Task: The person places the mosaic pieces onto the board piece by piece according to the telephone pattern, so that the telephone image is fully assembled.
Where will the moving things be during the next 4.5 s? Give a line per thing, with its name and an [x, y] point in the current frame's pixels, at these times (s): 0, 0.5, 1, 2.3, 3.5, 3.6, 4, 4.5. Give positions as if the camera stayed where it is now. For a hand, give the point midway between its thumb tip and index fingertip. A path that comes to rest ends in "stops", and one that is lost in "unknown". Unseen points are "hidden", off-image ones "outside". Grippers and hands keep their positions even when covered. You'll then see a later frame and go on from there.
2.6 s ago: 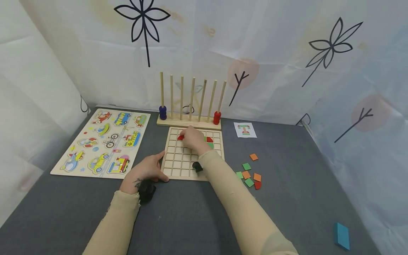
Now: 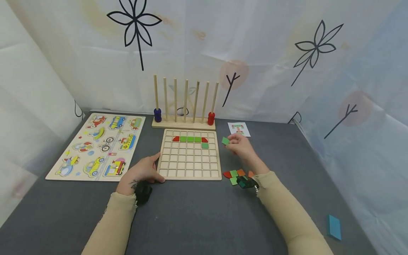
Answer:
green square mosaic tile: [226, 141] [184, 136] [178, 143] stops
orange square mosaic tile: [247, 155] [247, 155] [247, 155] [247, 155] [248, 155] [248, 155] [248, 154] [239, 140]
right hand: [225, 145] [185, 136] [176, 141] [179, 138] [249, 154] [249, 155] [249, 156] [239, 142]

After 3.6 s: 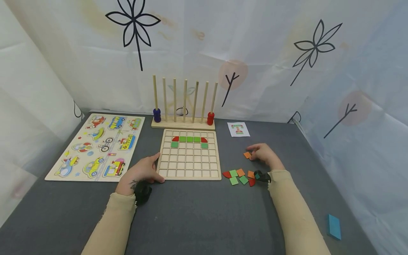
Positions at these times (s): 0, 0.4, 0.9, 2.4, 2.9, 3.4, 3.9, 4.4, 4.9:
orange square mosaic tile: [247, 155] [247, 154] [238, 140] [190, 144] stops
right hand: [249, 155] [248, 156] [238, 142] [189, 144] [190, 143] [206, 145] [238, 164] [253, 173] [251, 174]

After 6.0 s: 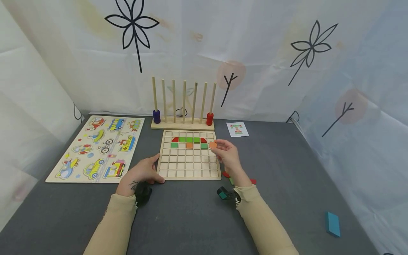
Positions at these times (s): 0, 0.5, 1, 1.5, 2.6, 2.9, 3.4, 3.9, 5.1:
orange square mosaic tile: [213, 145] [190, 146] [189, 149] stops
orange square mosaic tile: [240, 172] [240, 172] [240, 172] [240, 172] [240, 172] [240, 172] [240, 172] [241, 170] [195, 147]
right hand: [212, 146] [191, 146] [188, 149] [188, 151] [227, 154] [241, 166] [242, 173] [242, 173] [195, 148]

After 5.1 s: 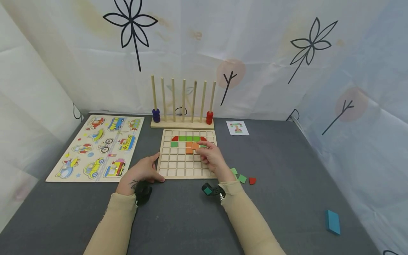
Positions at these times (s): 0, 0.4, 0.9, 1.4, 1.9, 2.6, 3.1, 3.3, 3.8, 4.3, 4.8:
orange square mosaic tile: [195, 146] [190, 148] [190, 154] stops
red quarter-circle mosaic tile: [227, 173] [227, 173] [227, 173] [227, 173] [227, 173] [227, 173] [226, 172] [226, 172] [226, 168] [219, 150] [202, 152]
right hand: [195, 147] [191, 149] [188, 155] [188, 157] [189, 157] [220, 158] [225, 176] [226, 177] [226, 172] [217, 149] [200, 151]

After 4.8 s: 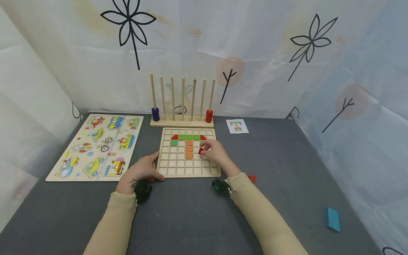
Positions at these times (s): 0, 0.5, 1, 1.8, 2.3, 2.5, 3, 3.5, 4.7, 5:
red quarter-circle mosaic tile: [252, 178] [252, 178] [252, 178] [252, 178] [252, 178] [251, 179] [252, 178] [235, 162] [180, 155] [181, 156]
right hand: [199, 150] [195, 156] [195, 156] [223, 154] [249, 170] [251, 175] [250, 180] [236, 165] [178, 155] [179, 156]

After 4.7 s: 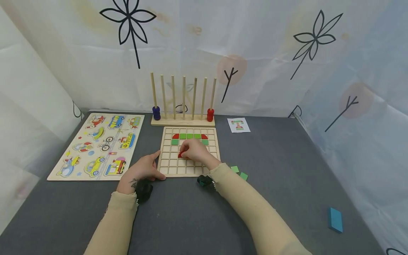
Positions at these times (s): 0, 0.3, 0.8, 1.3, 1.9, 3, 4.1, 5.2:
green square mosaic tile: [244, 176] [244, 176] [244, 176] hidden hidden [245, 174] [200, 160] [198, 162]
right hand: [179, 155] [179, 155] [180, 155] [192, 151] [239, 173] [246, 178] [198, 160] [211, 157]

